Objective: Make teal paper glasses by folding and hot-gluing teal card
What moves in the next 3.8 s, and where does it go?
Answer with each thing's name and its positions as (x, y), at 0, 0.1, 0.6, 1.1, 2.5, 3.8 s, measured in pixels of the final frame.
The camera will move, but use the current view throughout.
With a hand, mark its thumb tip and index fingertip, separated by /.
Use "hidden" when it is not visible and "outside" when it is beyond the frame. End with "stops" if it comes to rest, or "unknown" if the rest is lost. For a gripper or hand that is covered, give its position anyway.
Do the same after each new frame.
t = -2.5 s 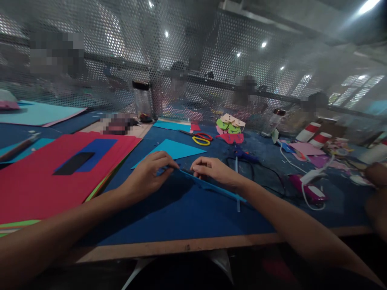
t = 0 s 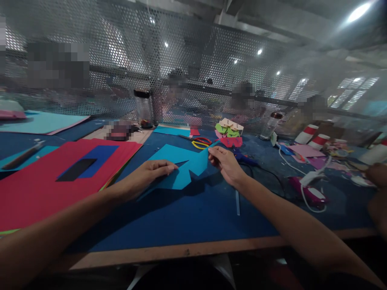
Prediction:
folded teal paper glasses frame: (185, 169) (185, 167) (182, 161) (181, 160) (191, 144) (186, 161)
left hand: (176, 167)/(177, 171) (176, 169)/(175, 171) (169, 164)/(168, 164) (170, 164)/(169, 165) (167, 155)/(165, 159) (188, 172)/(182, 173)
right hand: (208, 148)/(211, 155) (209, 147)/(211, 154) (215, 143)/(214, 147) (209, 147)/(209, 152) (215, 144)/(215, 145) (192, 177)/(188, 173)

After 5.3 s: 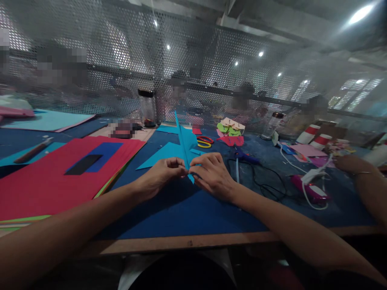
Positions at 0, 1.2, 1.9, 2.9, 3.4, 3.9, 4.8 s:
left hand: (191, 172)/(185, 169) (193, 169)/(186, 172) (189, 161)/(183, 165) (192, 165)/(185, 170) (192, 165)/(185, 170) (190, 165)/(184, 171) (192, 168)/(186, 173)
right hand: (192, 175)/(190, 173) (192, 172)/(193, 170) (198, 161)/(202, 161) (190, 169)/(192, 171) (190, 169)/(193, 173) (188, 171)/(190, 174) (189, 174)/(189, 178)

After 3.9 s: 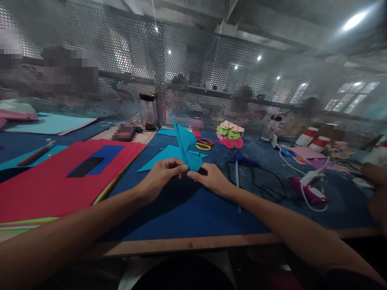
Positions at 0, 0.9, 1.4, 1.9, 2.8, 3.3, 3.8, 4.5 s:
right hand: (188, 173)/(190, 176) (189, 176)/(189, 180) (188, 177)/(188, 180) (189, 177)/(191, 183) (188, 174)/(190, 180) (189, 176)/(191, 182) (189, 177)/(192, 183) (190, 178)/(196, 186)

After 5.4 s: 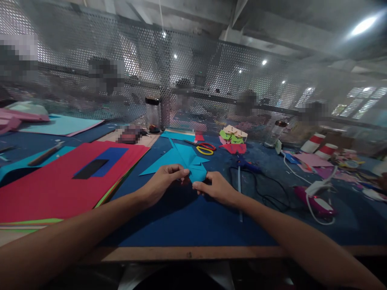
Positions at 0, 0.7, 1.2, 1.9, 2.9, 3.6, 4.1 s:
folded teal paper glasses frame: (191, 161) (191, 161) (189, 162) (190, 162) (196, 188) (196, 198) (197, 196)
left hand: (191, 171)/(186, 180) (190, 169)/(185, 177) (189, 167)/(183, 175) (188, 166)/(182, 174) (196, 185)/(186, 192) (200, 186)/(191, 192) (201, 174)/(195, 178)
right hand: (193, 184)/(198, 192) (192, 185)/(198, 191) (193, 179)/(195, 191) (190, 184)/(191, 190) (203, 163)/(200, 166) (197, 171)/(202, 174) (199, 168)/(203, 174)

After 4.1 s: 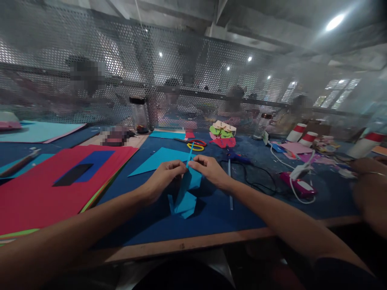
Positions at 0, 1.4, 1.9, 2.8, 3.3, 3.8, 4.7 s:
folded teal paper glasses frame: (188, 190) (186, 192) (186, 191) (189, 192) (193, 191) (192, 191) (196, 190)

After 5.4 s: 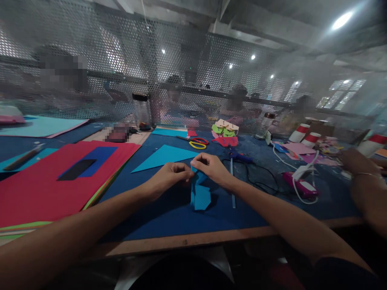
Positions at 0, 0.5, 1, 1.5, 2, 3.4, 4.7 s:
folded teal paper glasses frame: (200, 187) (201, 187) (200, 187) (199, 187) (199, 187) (198, 182) (197, 179)
right hand: (190, 163)/(193, 166) (190, 162)/(193, 168) (190, 162)/(192, 168) (190, 163)/(192, 168) (190, 163)/(193, 168) (189, 161)/(196, 168) (196, 153)/(210, 166)

